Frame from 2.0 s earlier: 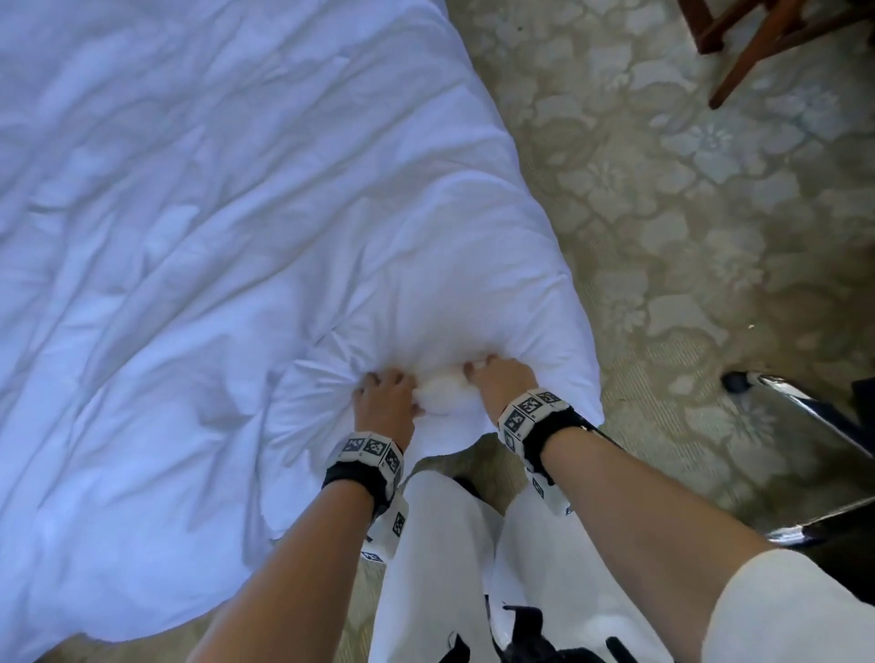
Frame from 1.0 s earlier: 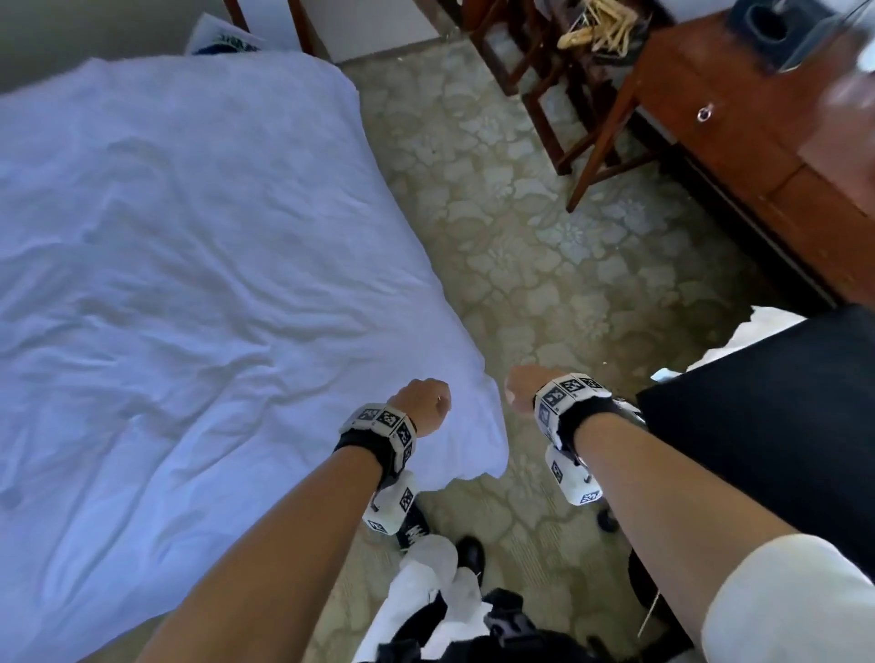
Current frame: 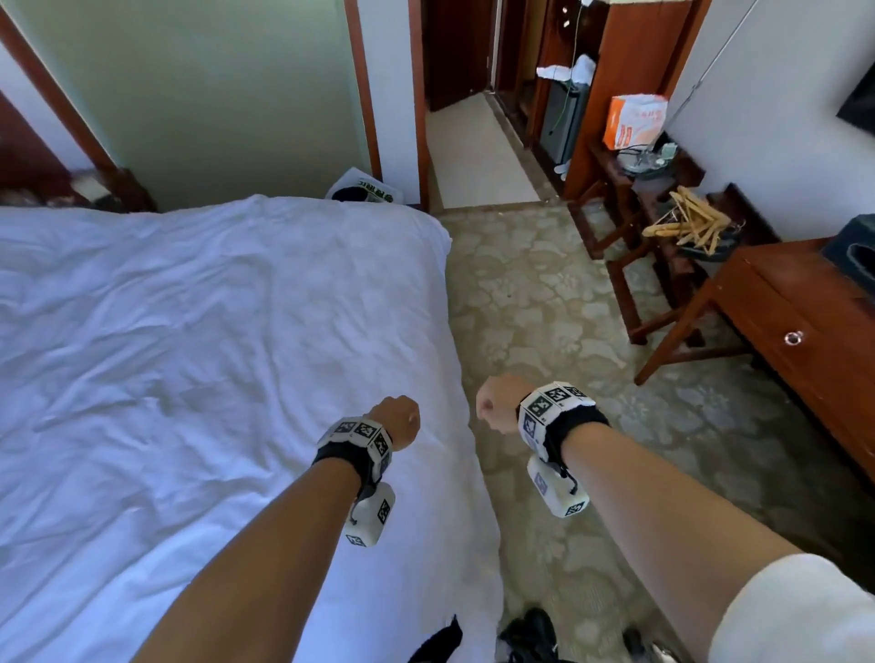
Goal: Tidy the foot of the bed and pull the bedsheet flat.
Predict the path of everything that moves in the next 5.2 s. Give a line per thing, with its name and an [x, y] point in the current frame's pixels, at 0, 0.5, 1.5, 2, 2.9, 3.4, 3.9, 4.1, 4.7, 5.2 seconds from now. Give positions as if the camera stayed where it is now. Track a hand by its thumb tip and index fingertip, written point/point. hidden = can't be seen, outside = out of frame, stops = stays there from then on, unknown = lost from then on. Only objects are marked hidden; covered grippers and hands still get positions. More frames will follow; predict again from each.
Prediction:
left hand: [410, 417]/[408, 427] [492, 343]/[487, 357] [456, 186]/[455, 195] [456, 133]/[456, 142] [418, 88]/[420, 93] [381, 95]/[383, 101] [358, 102]/[364, 105] [335, 97]/[340, 98] [381, 138]/[382, 141] [437, 144]/[435, 147]
right hand: [487, 403]/[490, 415] [577, 336]/[574, 350] [505, 172]/[504, 177] [499, 114]/[499, 124] [446, 74]/[448, 80] [383, 68]/[387, 71] [349, 72]/[355, 74] [326, 67]/[332, 72] [328, 116]/[334, 120] [378, 138]/[382, 142]

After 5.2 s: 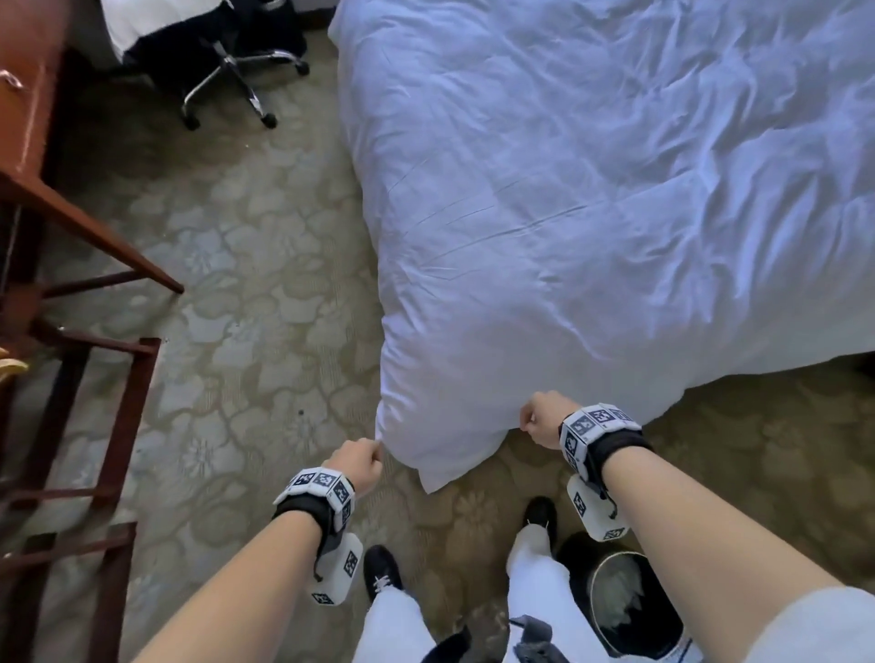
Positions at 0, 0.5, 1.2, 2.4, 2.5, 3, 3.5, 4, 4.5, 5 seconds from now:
white duvet: [629, 178] [629, 178] [482, 312] [583, 224] [577, 231] [661, 240] [783, 217] outside outside [802, 67]
left hand: [370, 464]/[377, 470] [371, 437]/[351, 416] [414, 435]/[406, 425] [367, 484]/[340, 375] [383, 471]/[380, 417] [386, 326]/[390, 346] [469, 422]/[432, 236] [505, 227]/[509, 221] [579, 245]/[560, 134] outside
right hand: [534, 425]/[524, 434] [429, 408]/[434, 361] [425, 388]/[429, 334] [439, 325]/[445, 328] [433, 299]/[442, 309] [423, 517]/[461, 371] [555, 331]/[530, 301] [566, 335]/[590, 283] [698, 220]/[693, 221] [656, 213]/[669, 192]

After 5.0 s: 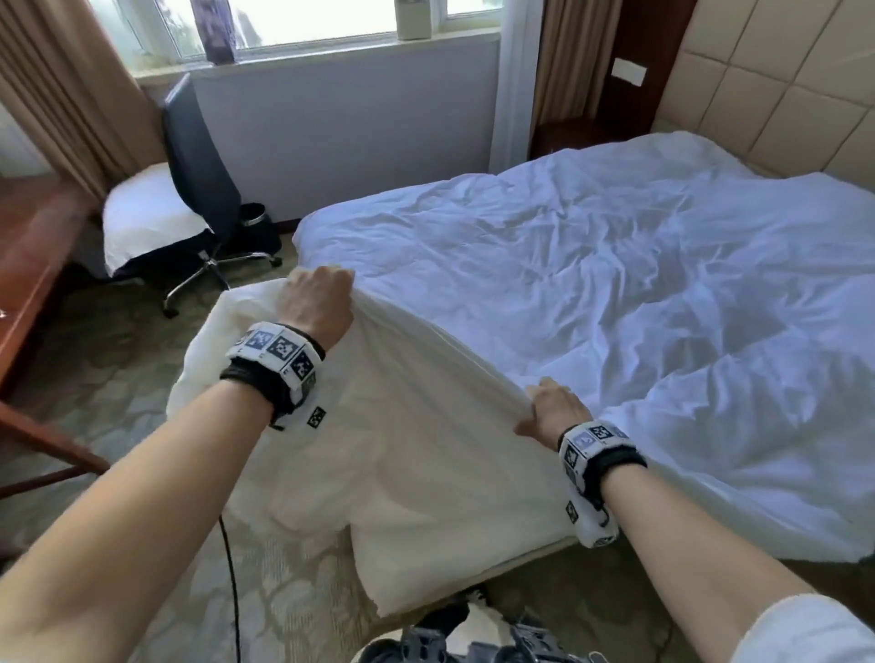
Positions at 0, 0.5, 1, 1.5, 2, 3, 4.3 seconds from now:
white duvet: [574, 328] [526, 233] [463, 203] [473, 220] [548, 302] stops
left hand: [334, 296]/[343, 299] [267, 209]/[272, 210] [255, 190]/[258, 191] [325, 244]/[324, 241] [394, 241]/[399, 242] [811, 327]/[826, 311] outside
right hand: [511, 429]/[523, 405] [535, 169]/[527, 178] [460, 121]/[448, 127] [454, 200]/[446, 204] [521, 210]/[517, 219] outside outside

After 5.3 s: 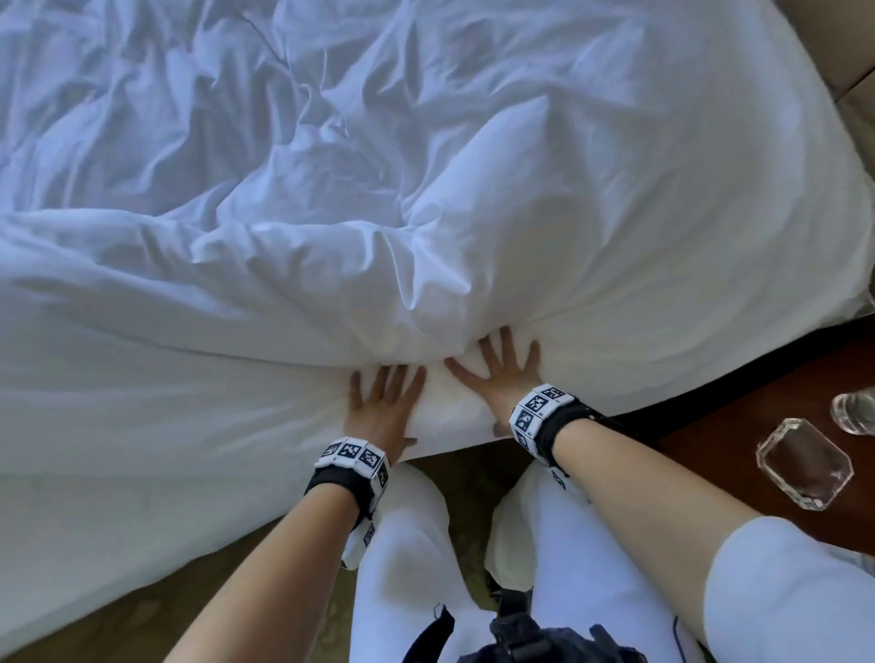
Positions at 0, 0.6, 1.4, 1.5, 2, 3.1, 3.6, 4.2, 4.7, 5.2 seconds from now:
white duvet: [369, 219] [232, 9] outside outside outside outside outside outside outside outside
left hand: [412, 436]/[416, 367] [329, 225]/[300, 283] outside outside outside outside outside outside outside outside
right hand: [495, 432]/[454, 356] [569, 347]/[569, 279] outside outside outside unknown

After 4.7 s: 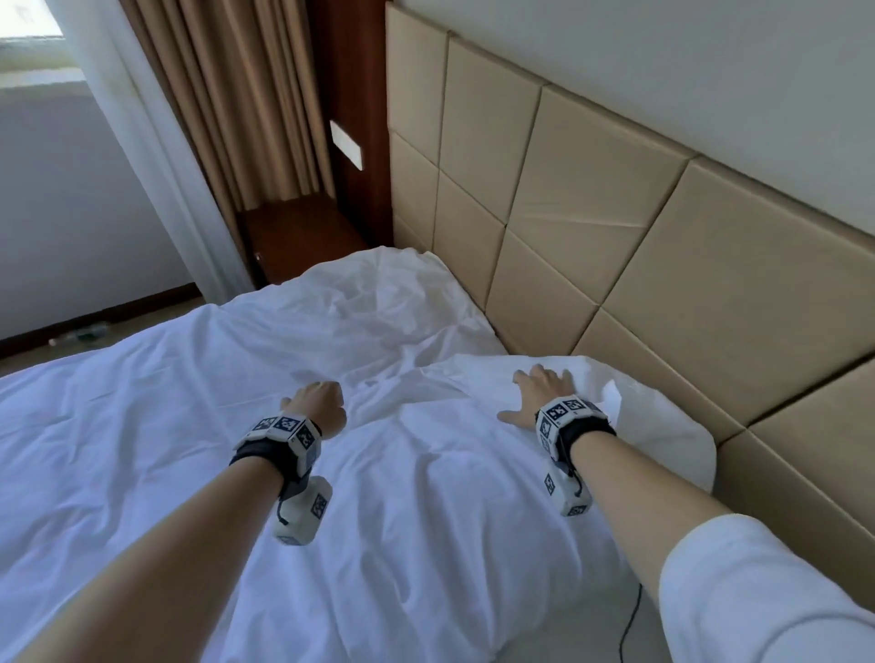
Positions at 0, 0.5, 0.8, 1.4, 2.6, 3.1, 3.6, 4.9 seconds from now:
white duvet: [314, 458] [316, 458] [327, 446] [330, 422] outside outside outside [159, 500]
left hand: [329, 406]/[337, 402] [397, 448]/[409, 444] [397, 427]/[407, 424] [392, 397]/[403, 397] outside outside outside outside
right hand: [501, 413]/[519, 383] [577, 412]/[588, 371] [528, 407]/[544, 370] [509, 281]/[520, 246] outside/[52, 633] outside outside [220, 642]/[237, 631]

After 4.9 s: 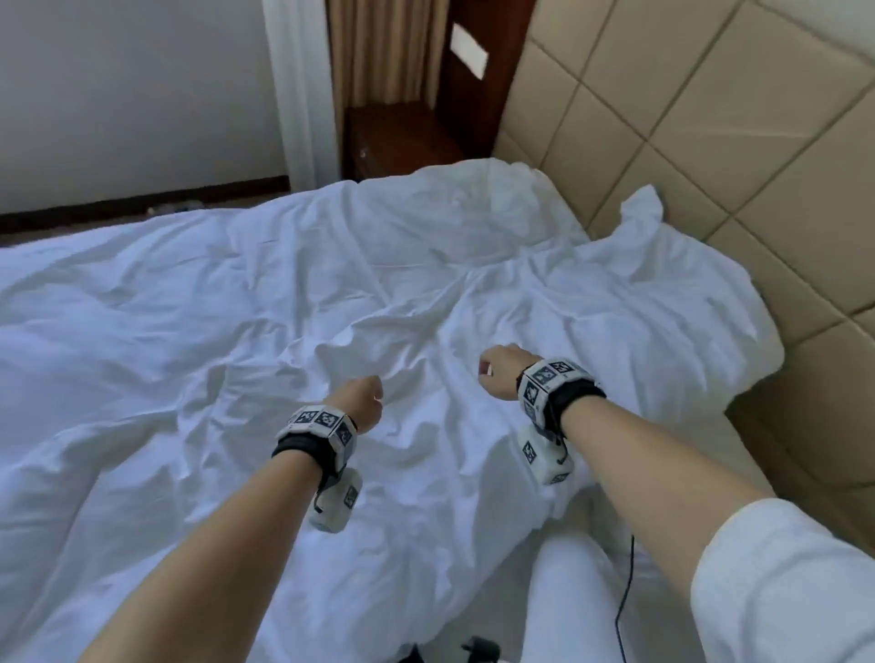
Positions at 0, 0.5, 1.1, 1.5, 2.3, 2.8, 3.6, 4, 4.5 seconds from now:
left hand: [367, 403]/[379, 398] [546, 418]/[544, 424] outside outside unknown
right hand: [483, 375]/[484, 376] [662, 453]/[660, 464] outside outside unknown

